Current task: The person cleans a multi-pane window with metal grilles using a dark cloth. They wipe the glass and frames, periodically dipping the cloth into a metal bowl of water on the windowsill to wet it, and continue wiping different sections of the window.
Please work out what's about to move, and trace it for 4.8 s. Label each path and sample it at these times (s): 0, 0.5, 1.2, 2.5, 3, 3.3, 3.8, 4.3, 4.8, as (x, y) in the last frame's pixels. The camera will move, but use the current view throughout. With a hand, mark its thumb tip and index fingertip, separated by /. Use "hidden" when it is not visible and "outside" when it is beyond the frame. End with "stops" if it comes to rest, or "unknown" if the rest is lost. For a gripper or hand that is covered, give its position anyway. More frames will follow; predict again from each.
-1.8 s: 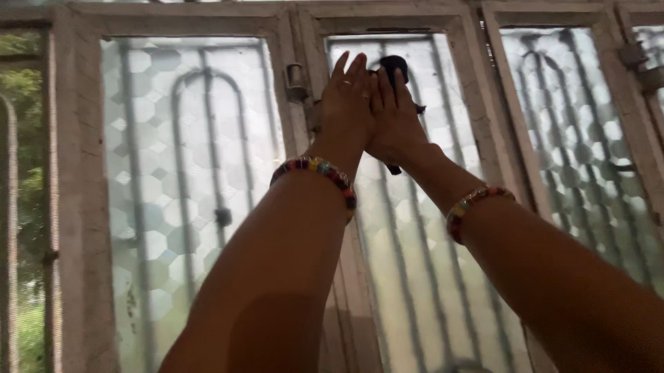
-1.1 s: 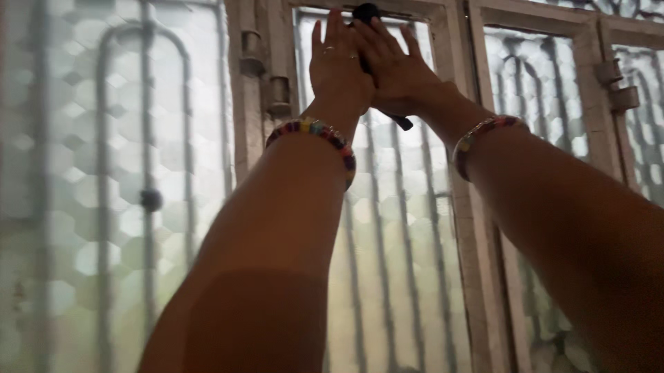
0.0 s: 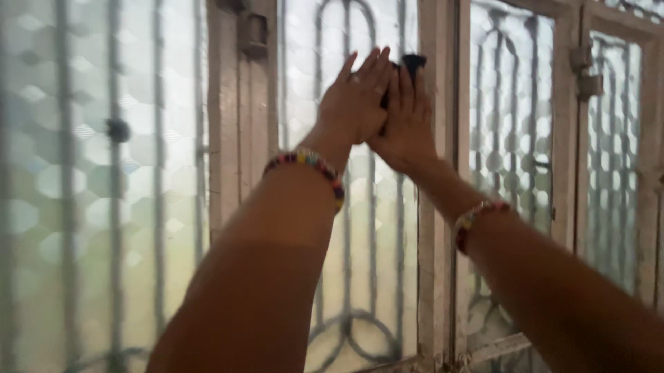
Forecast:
dark cloth: (399, 83) (332, 133) (317, 216) (311, 338) (342, 364) (373, 363) (413, 356) (413, 357) outside
left hand: (376, 107)/(389, 64) (317, 178)/(313, 141) (306, 264)/(300, 215) outside/(297, 346) outside outside outside/(402, 366) outside outside
right hand: (359, 125)/(398, 71) (312, 188)/(328, 122) (307, 270)/(311, 213) outside/(309, 348) outside outside/(370, 372) outside/(418, 368) outside outside

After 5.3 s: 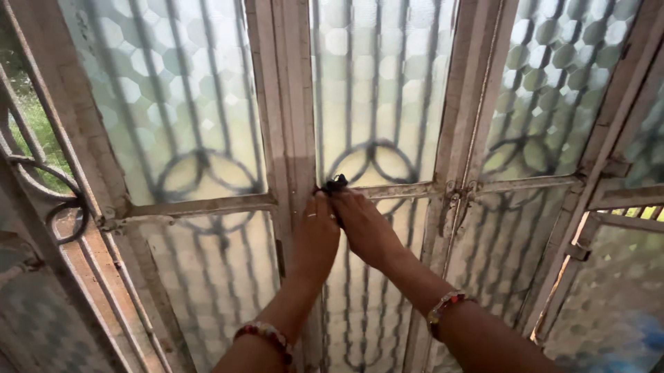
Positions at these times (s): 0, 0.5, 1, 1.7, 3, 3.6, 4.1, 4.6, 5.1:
dark cloth: (334, 188) (382, 184) (426, 182) (419, 183) (347, 187) (427, 180) (417, 182) (368, 183) (385, 183)
left hand: (329, 219)/(324, 201) (381, 219)/(375, 203) (424, 216)/(418, 194) (401, 217)/(403, 198) (351, 222)/(343, 200) (422, 216)/(418, 192) (404, 217)/(405, 203) (357, 218)/(357, 203) (389, 218)/(381, 198)
right hand: (343, 218)/(330, 196) (401, 208)/(383, 191) (436, 210)/(426, 189) (409, 214)/(411, 186) (365, 217)/(347, 196) (435, 211)/(425, 186) (409, 216)/(409, 189) (373, 217)/(361, 190) (414, 214)/(388, 197)

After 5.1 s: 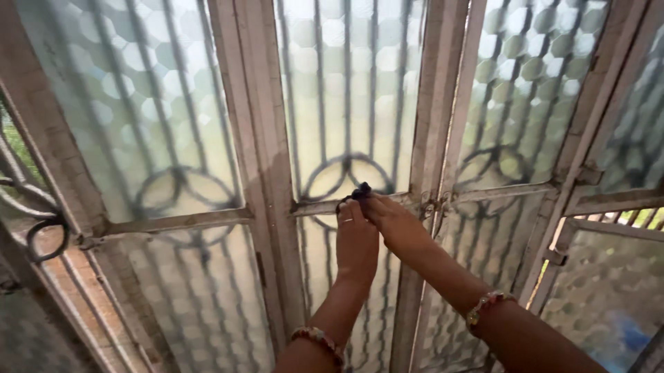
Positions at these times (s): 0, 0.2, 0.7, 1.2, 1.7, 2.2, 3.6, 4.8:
dark cloth: (359, 195) (389, 194) (422, 226) (419, 225) (411, 254) (439, 299) (440, 314) (212, 255)
hinged frosted glass window panel: (351, 150) (351, 150) (351, 150) (348, 154) (355, 160) (362, 180) (361, 205) (224, 307)
left hand: (363, 229)/(355, 209) (391, 231)/(381, 214) (417, 252)/(415, 229) (420, 228)/(422, 212) (431, 241)/(423, 225) (453, 236)/(431, 232) (467, 248)/(425, 242) (174, 239)/(141, 156)
right hand: (387, 225)/(362, 208) (406, 224)/(389, 208) (420, 249)/(421, 220) (407, 238)/(432, 206) (418, 247)/(443, 223) (454, 278)/(449, 241) (461, 305)/(437, 277) (204, 288)/(233, 225)

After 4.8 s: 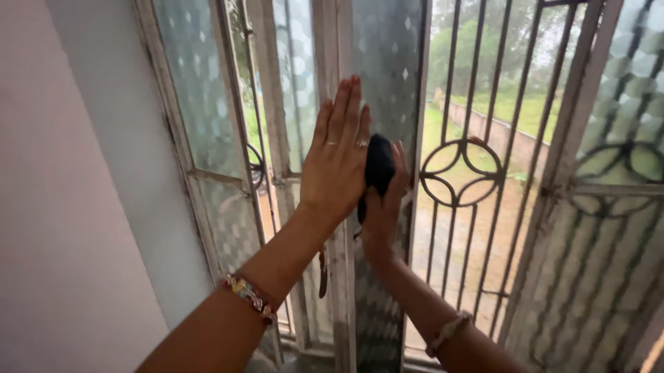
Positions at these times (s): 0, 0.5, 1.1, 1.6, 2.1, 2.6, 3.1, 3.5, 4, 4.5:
dark cloth: (379, 168) (350, 102) (338, 165) (389, 139) (332, 172) (362, 126) (370, 116) (360, 67) outside outside
hinged frosted glass window panel: (379, 202) (362, 137) (351, 123) (343, 132) (336, 125) (327, 119) outside stops
left hand: (366, 150)/(362, 102) (322, 152)/(318, 96) (324, 146)/(326, 105) (313, 147)/(324, 110) (325, 156)/(321, 114) (321, 145)/(315, 108) (357, 134)/(350, 97) (348, 93)/(345, 51) outside outside
right hand: (370, 188)/(394, 150) (360, 129)/(352, 84) (329, 183)/(327, 160) (381, 152)/(392, 131) (316, 186)/(315, 165) (359, 142)/(358, 120) (358, 114)/(375, 102) (351, 73)/(374, 48) outside outside

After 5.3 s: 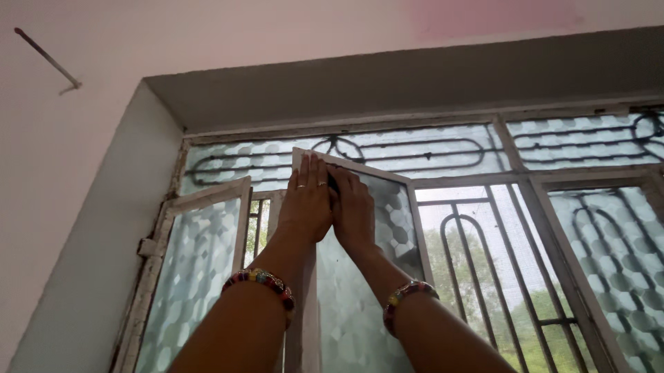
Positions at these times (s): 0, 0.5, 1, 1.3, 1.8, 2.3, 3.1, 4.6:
dark cloth: (332, 184) (335, 182) (350, 187) (363, 189) (390, 196) (395, 193) hidden (317, 238)
hinged frosted glass window panel: (358, 295) (358, 295) (358, 295) (358, 295) (358, 295) (358, 295) (358, 295) (361, 354)
left hand: (328, 195)/(320, 162) (323, 190)/(320, 156) (343, 182)/(331, 155) (350, 190)/(344, 159) (381, 192)/(376, 172) (398, 193)/(391, 167) (360, 180)/(348, 167) (321, 254)/(306, 225)
right hand: (330, 191)/(330, 168) (330, 183)/(328, 162) (347, 181)/(345, 165) (359, 184)/(357, 168) (383, 194)/(383, 178) (383, 205)/(391, 188) (312, 207)/(323, 181) (324, 254)/(314, 231)

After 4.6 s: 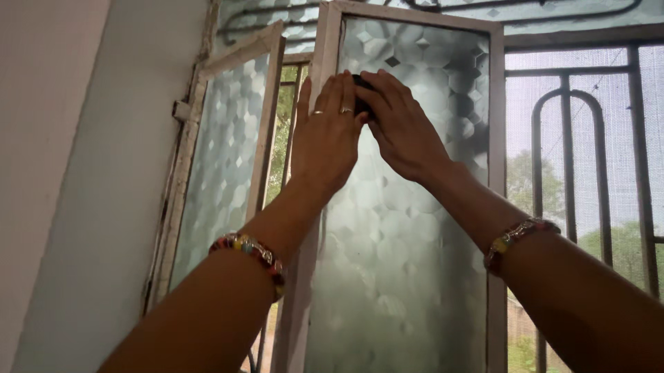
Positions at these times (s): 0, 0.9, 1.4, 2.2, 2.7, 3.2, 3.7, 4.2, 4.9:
dark cloth: (361, 95) (366, 87) (360, 140) (419, 92) (444, 141) (441, 183) (445, 111) (442, 134) (411, 218)
hinged frosted glass window panel: (399, 228) (396, 209) (406, 251) stops
left hand: (364, 116)/(348, 76) (358, 96)/(355, 56) (353, 150)/(348, 111) (410, 104)/(402, 61) (440, 152)/(430, 110) (428, 196)/(430, 153) (428, 120)/(432, 74) (433, 144)/(433, 99) (396, 236)/(404, 192)
right hand: (369, 118)/(358, 84) (366, 105)/(362, 70) (362, 153)/(353, 117) (419, 108)/(415, 72) (444, 156)/(440, 116) (439, 202)/(440, 160) (442, 126)/(442, 83) (439, 149)/(442, 107) (408, 243)/(411, 200)

